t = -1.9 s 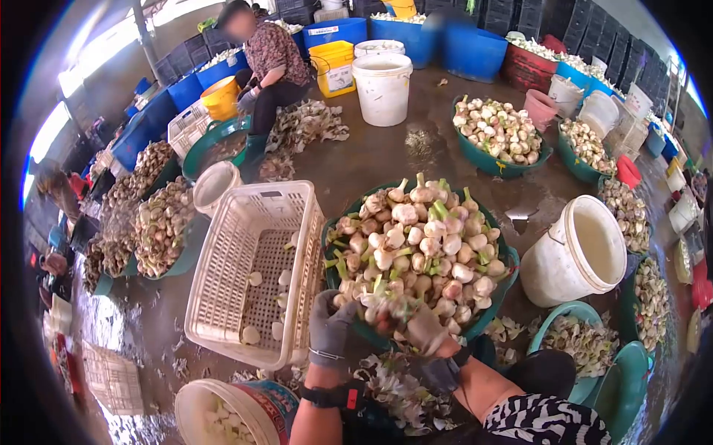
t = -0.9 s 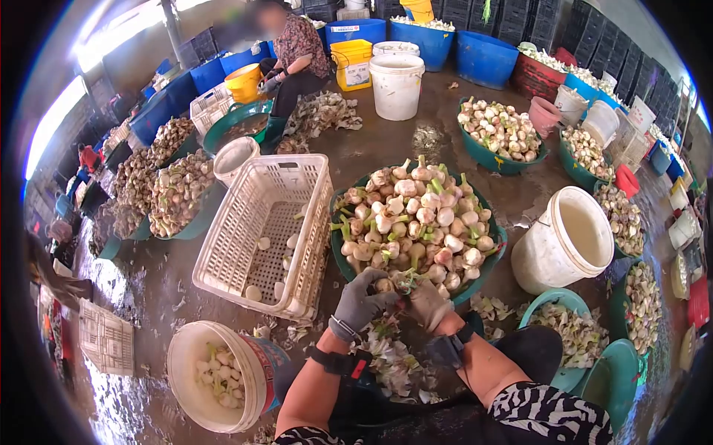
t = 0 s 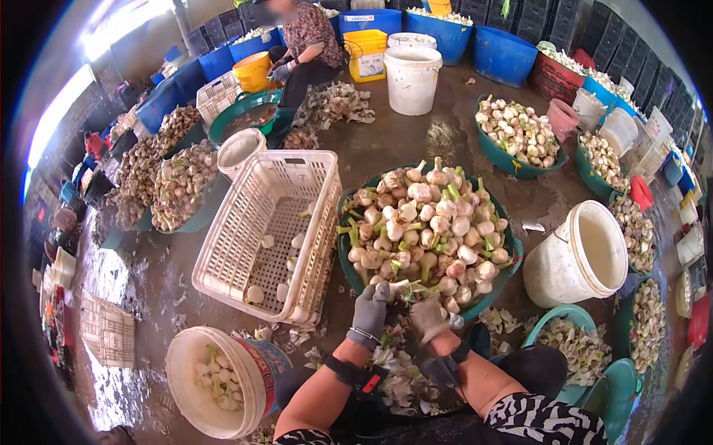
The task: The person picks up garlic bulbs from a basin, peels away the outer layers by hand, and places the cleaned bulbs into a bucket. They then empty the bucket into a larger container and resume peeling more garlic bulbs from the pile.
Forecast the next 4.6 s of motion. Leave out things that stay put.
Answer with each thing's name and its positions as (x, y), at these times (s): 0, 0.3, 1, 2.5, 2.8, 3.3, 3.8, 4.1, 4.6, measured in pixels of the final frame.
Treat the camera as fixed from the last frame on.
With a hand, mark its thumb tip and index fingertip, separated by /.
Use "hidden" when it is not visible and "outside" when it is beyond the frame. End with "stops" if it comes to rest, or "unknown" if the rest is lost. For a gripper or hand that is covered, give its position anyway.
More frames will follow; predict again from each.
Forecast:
garlic bulb with green stem: (385, 291) (387, 299) (400, 303) (330, 272) (302, 267) hidden hidden hidden hidden
small knife with red-green handle: hidden hidden hidden (375, 320) (381, 314) (392, 303) (406, 289) (409, 285) (413, 285)
left hand: (384, 280)/(391, 283) (375, 282)/(394, 291) (408, 305)/(402, 297) (315, 258)/(330, 256) (288, 258)/(299, 254) (179, 332)/(193, 310) (396, 305)/(379, 276) (400, 302)/(379, 272) (380, 277)/(393, 285)
right hand: (402, 299)/(395, 292) (404, 305)/(396, 298) (404, 305)/(397, 304) (377, 331)/(372, 324) (368, 270)/(369, 256) (371, 276)/(372, 255) (393, 283)/(387, 280) (394, 278)/(388, 277) (405, 297)/(401, 289)

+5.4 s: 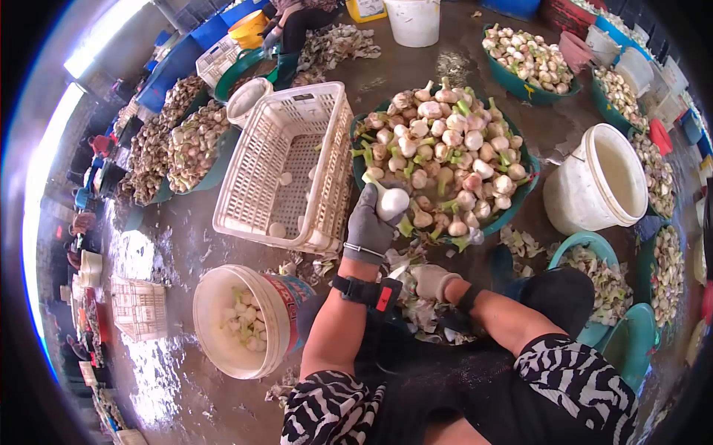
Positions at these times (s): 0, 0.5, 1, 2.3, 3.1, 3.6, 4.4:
garlic bulb with green stem: (391, 201) (255, 206) hidden hidden hidden hidden hidden
garlic bulb with thick green stem: hidden hidden (451, 151) (433, 195) (409, 194) (422, 212) (334, 171)
small knife with red-green handle: (403, 270) (428, 230) (436, 171) hidden (436, 199) (440, 203) (446, 207)
left hand: (368, 186)/(386, 182) (238, 197)/(254, 193) (255, 254)/(234, 251) (430, 211)/(408, 179) (402, 184)/(408, 188) (423, 205)/(412, 194) (316, 167)/(336, 161)
right hand: (412, 280)/(409, 267) (426, 233)/(418, 227) (446, 159)/(444, 151) (446, 191)/(445, 193) (424, 197)/(419, 193) (417, 236)/(416, 223) (453, 206)/(454, 192)

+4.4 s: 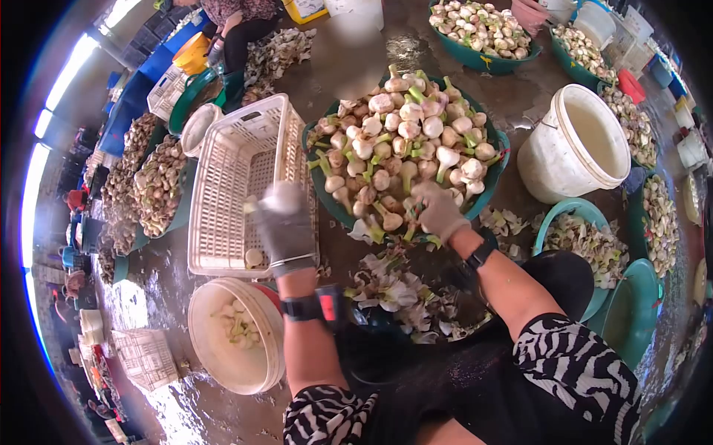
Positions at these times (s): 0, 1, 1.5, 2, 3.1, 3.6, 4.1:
garlic bulb with green stem: hidden (388, 205) (369, 214) (369, 196) (361, 201) (377, 226) hidden
left hand: (263, 200)/(284, 188) (398, 219)/(378, 185) (373, 211)/(363, 198) (362, 186)/(365, 185) (371, 198)/(365, 190) (348, 214)/(371, 206) (347, 193)/(358, 191)
right hand: (420, 204)/(419, 188) (395, 196)/(395, 196) (392, 219)/(390, 210) (382, 199)/(380, 197) (395, 214)/(395, 204) (425, 261)/(414, 254) (423, 213)/(429, 210)

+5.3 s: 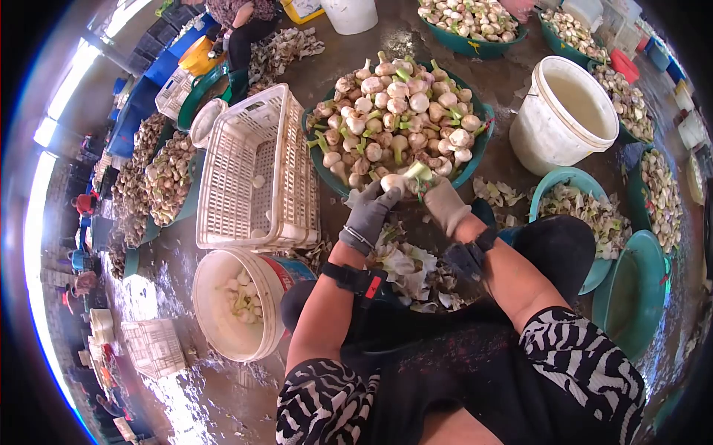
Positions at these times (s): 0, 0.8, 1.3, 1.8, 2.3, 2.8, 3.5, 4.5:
garlic bulb with green stem: (394, 185) (247, 161) hidden hidden hidden hidden hidden hidden
garlic bulb with green stem: hidden hidden (384, 180) (394, 187) (384, 187) (384, 188) (258, 157) hidden
small knife with red-green handle: (419, 187) (393, 211) (404, 178) (413, 180) (416, 184) (409, 190) (391, 190) (407, 184)
left hand: (386, 183)/(396, 182) (245, 174)/(266, 164) (388, 176)/(377, 161) (405, 196)/(389, 172) (380, 183)/(390, 186) (393, 183)/(383, 177) (274, 163)/(291, 160) (389, 185)/(384, 177)
right hand: (414, 199)/(409, 194) (396, 215)/(388, 199) (398, 182)/(395, 178) (402, 185)/(401, 184) (403, 200)/(399, 194) (395, 192)/(391, 189) (384, 194)/(388, 179) (399, 187)/(394, 184)

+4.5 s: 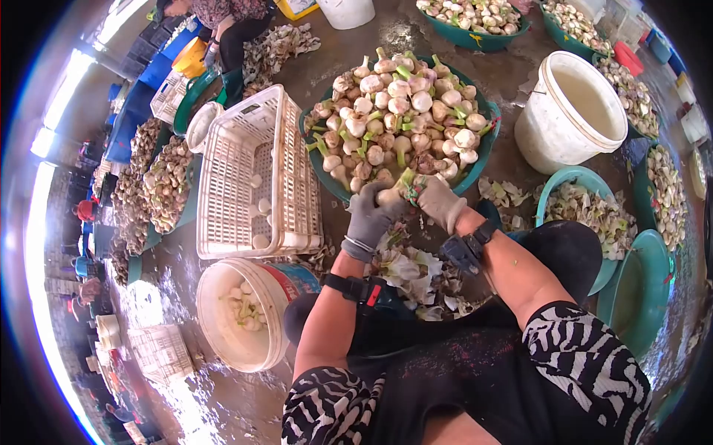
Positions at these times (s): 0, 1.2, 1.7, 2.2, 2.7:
pinkish garlic bulb: hidden (429, 161) (391, 183) (379, 192) (383, 192)
left hand: (393, 196)/(387, 186) (336, 162)/(339, 155) (407, 196)/(389, 171) (384, 193)/(383, 181) (383, 188)/(388, 179)
right hand: (403, 196)/(398, 193) (430, 167)/(433, 158) (403, 167)/(399, 176) (403, 191)/(397, 192) (404, 191)/(398, 188)

